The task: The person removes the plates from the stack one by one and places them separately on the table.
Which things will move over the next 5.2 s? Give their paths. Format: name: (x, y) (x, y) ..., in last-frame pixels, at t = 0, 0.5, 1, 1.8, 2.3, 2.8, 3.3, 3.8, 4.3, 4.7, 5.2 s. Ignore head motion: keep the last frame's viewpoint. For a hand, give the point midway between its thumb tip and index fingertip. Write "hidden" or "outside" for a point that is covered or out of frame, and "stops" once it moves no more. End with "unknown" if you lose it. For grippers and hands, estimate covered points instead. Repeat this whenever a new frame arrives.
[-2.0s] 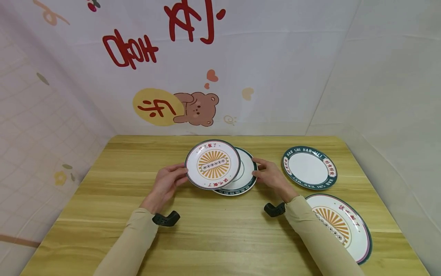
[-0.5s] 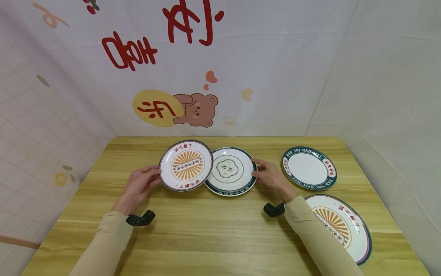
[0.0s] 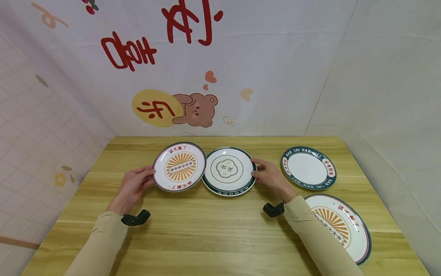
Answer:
left hand: (153, 170) (150, 170) (149, 171) (148, 170) (148, 170) (143, 166) (168, 164) (193, 171) (200, 173) stops

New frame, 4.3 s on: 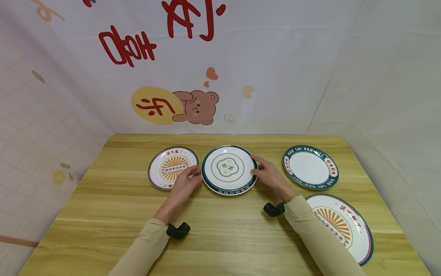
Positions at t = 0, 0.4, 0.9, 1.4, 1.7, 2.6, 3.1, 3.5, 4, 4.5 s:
white plate with flower outline: (227, 167) (227, 167) (226, 169) (224, 170) (223, 171) (221, 172) (219, 169) (211, 167) (199, 164) (184, 163)
left hand: (200, 172) (201, 172) (200, 172) (201, 173) (201, 172) (198, 171) (195, 170) (185, 169) (172, 168) (157, 168)

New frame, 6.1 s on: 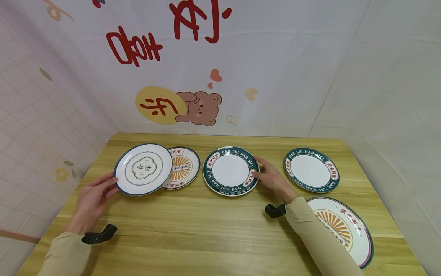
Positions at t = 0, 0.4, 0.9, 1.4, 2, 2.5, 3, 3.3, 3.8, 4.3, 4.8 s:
white plate with flower outline: (143, 169) (133, 170) (126, 171) stops
left hand: (113, 177) (103, 181) (97, 183) (94, 186) (96, 186) (98, 186) (94, 185) (106, 180) (151, 179) (186, 184) (201, 185)

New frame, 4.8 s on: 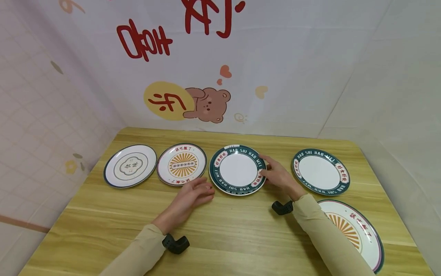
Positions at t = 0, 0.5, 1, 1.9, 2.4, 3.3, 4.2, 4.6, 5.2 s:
plate with lettered teal rim: (238, 169) (238, 170) (238, 170) (232, 178) (230, 176) (211, 185) (191, 199) (180, 205) (167, 216)
left hand: (207, 183) (212, 181) (210, 181) (209, 182) (206, 181) (183, 185) (162, 196) (151, 202) (140, 211)

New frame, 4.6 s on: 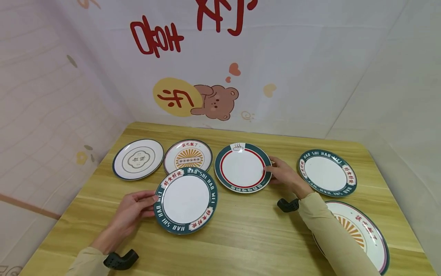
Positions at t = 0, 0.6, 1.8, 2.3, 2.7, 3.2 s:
plate with lettered teal rim: (186, 200) (173, 210) (171, 218) stops
left hand: (158, 196) (147, 204) (145, 208) (145, 198) (175, 180) unknown

